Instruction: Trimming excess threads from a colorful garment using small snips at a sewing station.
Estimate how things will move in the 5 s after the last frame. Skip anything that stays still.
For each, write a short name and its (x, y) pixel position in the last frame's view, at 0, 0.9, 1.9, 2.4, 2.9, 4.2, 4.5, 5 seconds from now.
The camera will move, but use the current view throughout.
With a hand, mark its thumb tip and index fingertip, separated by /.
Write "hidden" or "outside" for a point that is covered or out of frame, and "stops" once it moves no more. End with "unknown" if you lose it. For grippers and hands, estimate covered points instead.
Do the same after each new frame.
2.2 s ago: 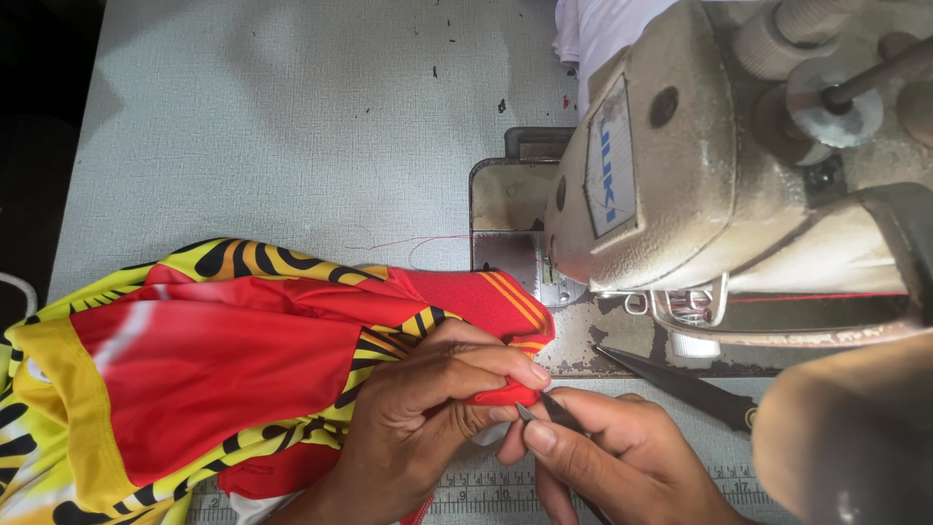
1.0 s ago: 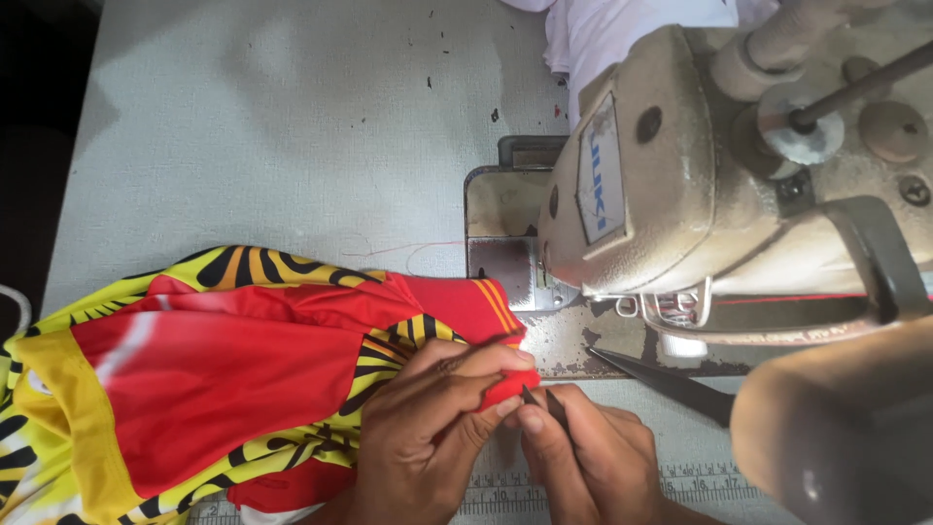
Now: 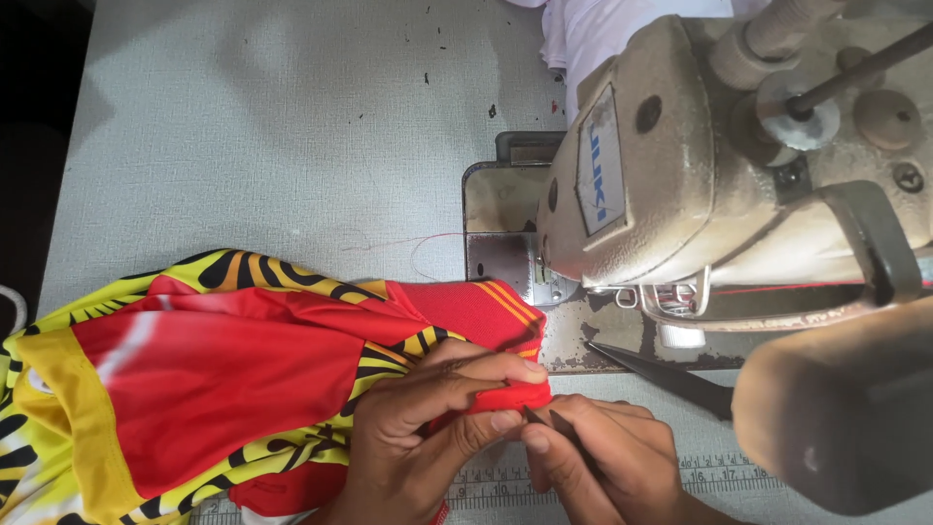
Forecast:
red and yellow patterned jersey: (255, 385) (257, 385) (265, 383) (268, 384) (270, 382) (275, 378) (270, 382) (265, 388)
left hand: (511, 410)/(529, 406) (515, 414)/(534, 398) (509, 403)/(529, 401) (517, 403)/(530, 397) (516, 403)/(531, 400) (516, 395)/(535, 378) (519, 404)/(531, 391) (523, 417)/(542, 403)
right hand: (532, 428)/(541, 472) (532, 432)/(533, 451) (542, 437)/(528, 470) (540, 435)/(527, 477) (540, 431)/(529, 480) (538, 420)/(530, 467) (539, 418)/(539, 448) (540, 425)/(539, 448)

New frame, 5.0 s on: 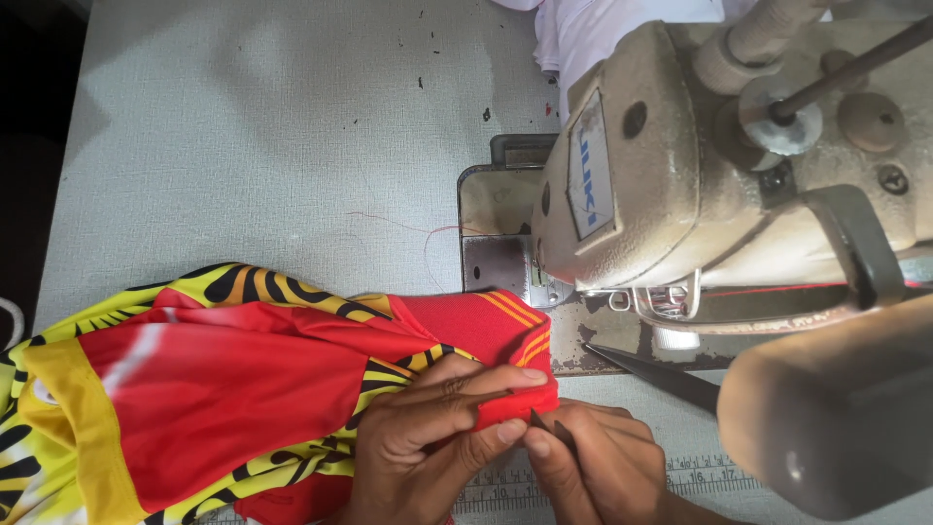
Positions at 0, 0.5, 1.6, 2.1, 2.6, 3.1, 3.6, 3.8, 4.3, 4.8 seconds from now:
small black thread snips: (563, 437) (616, 446) (561, 444) (563, 437) (563, 435) (561, 433) (565, 433) (562, 435) (567, 442) (573, 450)
left hand: (518, 422)/(538, 407) (515, 420)/(531, 410) (518, 416)/(526, 401) (504, 406)/(523, 396) (509, 408)/(527, 404) (508, 409)/(529, 400) (517, 422)/(530, 405) (514, 426)/(526, 413) (512, 425)/(488, 458) (525, 432)/(536, 406)
right hand: (536, 429)/(536, 452) (586, 430)/(558, 448) (529, 452)/(532, 489) (532, 440)/(534, 485) (532, 440)/(533, 481) (533, 436)/(534, 482) (544, 426)/(557, 464) (541, 430)/(549, 461) (540, 443)/(529, 451) (544, 444)/(537, 448)

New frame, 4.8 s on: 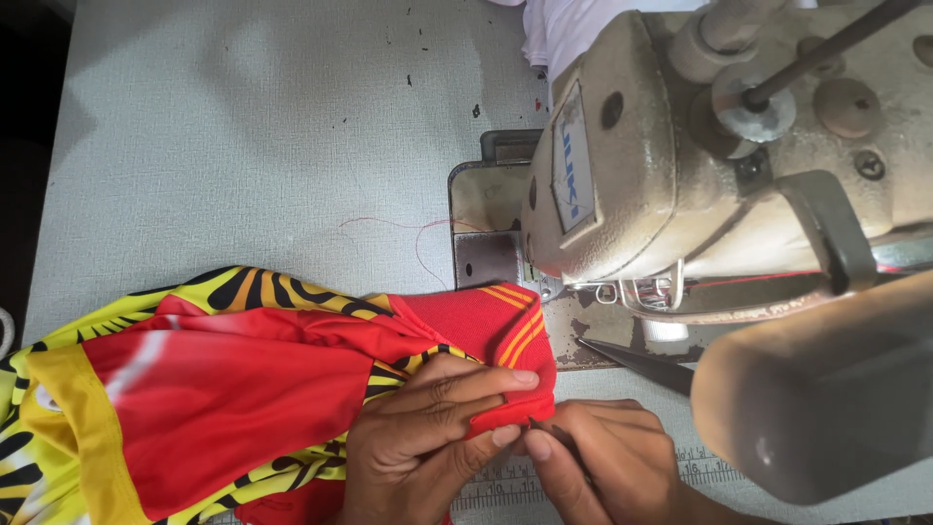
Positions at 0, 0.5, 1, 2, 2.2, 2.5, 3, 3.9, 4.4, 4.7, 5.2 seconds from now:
red and yellow patterned jersey: (259, 400) (256, 405) (243, 414) (252, 405) (252, 405) (253, 403) (255, 414) (257, 418) (253, 418) (251, 425) (250, 426)
small black thread snips: (566, 443) (567, 433) (556, 465) (583, 436) (581, 429) (579, 451) (574, 435) (552, 408) (551, 428) (542, 404) (533, 409)
left hand: (516, 427)/(528, 400) (505, 421)/(516, 424) (494, 391)/(517, 378) (502, 407)/(507, 400) (507, 409)/(508, 406) (485, 379)/(448, 419) (509, 414)/(508, 416) (482, 392)/(476, 424) (482, 384)/(460, 436) (493, 414)/(481, 422) (490, 426)/(425, 431)
right hand: (535, 438)/(530, 442) (541, 434)/(525, 459) (527, 466)/(512, 459) (523, 414)/(541, 385) (526, 407)/(528, 399) (519, 480)/(525, 476) (515, 414)/(516, 380) (514, 407)/(505, 393) (512, 407)/(515, 390) (506, 402)/(510, 398) (499, 400)/(501, 381)

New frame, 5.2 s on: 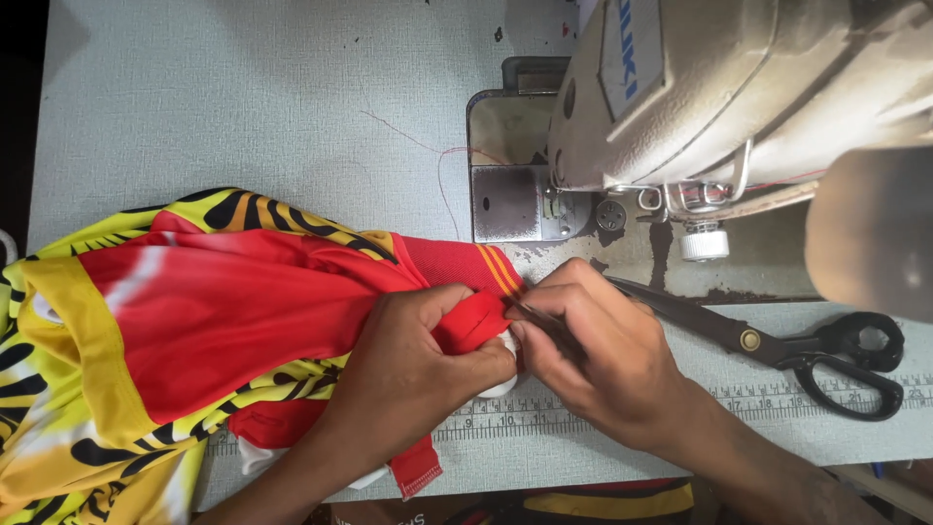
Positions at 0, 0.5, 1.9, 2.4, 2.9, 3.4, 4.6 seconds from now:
red and yellow patterned jersey: (265, 337) (271, 336) (281, 335) (281, 336) (284, 338) stops
small black thread snips: (554, 332) (561, 320) (580, 346) (587, 334) (536, 395) (535, 394) (569, 393)
left hand: (507, 353)/(442, 352) (517, 363)/(488, 359) (499, 348)/(500, 336) (494, 332)/(485, 333) (505, 339)/(490, 338) (507, 348)/(509, 339) (510, 352)/(487, 360)
right hand: (519, 324)/(522, 305) (518, 332)/(524, 348) (528, 344)/(539, 318) (551, 340)/(556, 321) (519, 385)/(525, 388) (517, 387)/(514, 385) (540, 388)/(549, 369)

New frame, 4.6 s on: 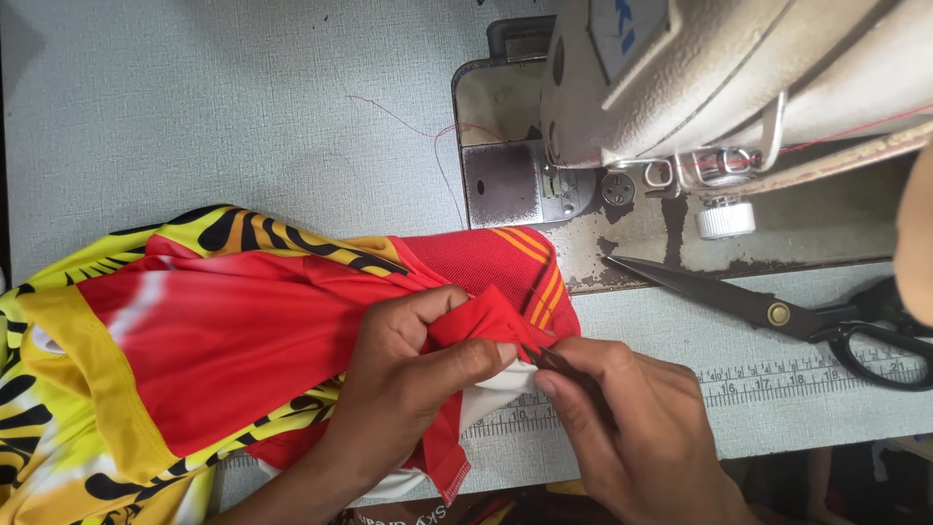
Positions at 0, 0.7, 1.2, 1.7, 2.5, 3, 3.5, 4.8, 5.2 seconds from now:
red and yellow patterned jersey: (267, 357) (275, 360) (279, 361) (282, 359) (282, 355) (287, 354) (283, 357) (284, 366) (294, 363)
small black thread snips: (579, 385) (589, 375) (582, 378) (590, 364) (594, 378) (587, 378) (581, 368) (572, 380) (569, 374)
left hand: (512, 346)/(488, 356) (521, 344)/(510, 359) (522, 351)/(509, 366) (534, 350)/(516, 368) (534, 354)/(516, 381) (531, 358)/(508, 383) (527, 351)/(517, 370) (525, 351)/(503, 377) (522, 345)/(528, 351)
right hand: (547, 381)/(556, 360) (555, 373)/(557, 383) (545, 374)/(552, 384) (568, 361)/(556, 382) (562, 383)/(563, 398) (555, 376)/(557, 393) (564, 368)/(551, 382) (549, 367)/(548, 380) (558, 364)/(552, 381)

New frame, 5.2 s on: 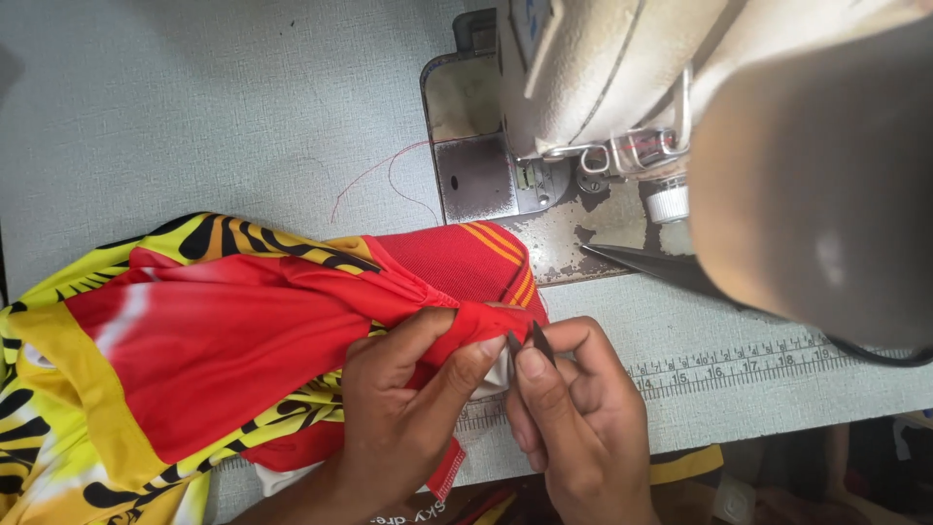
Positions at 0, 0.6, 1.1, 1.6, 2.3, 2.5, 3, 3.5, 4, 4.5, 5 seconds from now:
small black thread snips: (542, 366) (600, 403) (556, 388) (552, 393) (552, 396) (555, 397) (558, 385) stops
left hand: (488, 340)/(497, 344) (474, 328)/(471, 352) (488, 350)/(484, 370) (491, 356)/(496, 323) (508, 385)/(503, 329) (503, 363)/(500, 326) (501, 364)/(483, 327) (506, 361)/(517, 335) (509, 359)/(516, 331) stops
right hand: (529, 356)/(526, 374) (590, 378)/(581, 381) (528, 380)/(530, 389) (521, 388)/(525, 401) (523, 392)/(532, 405) (524, 391)/(530, 403) (534, 383)/(535, 400) (537, 379)/(538, 395) (536, 386)/(532, 398) (536, 384)/(536, 400) (533, 380)/(532, 392)

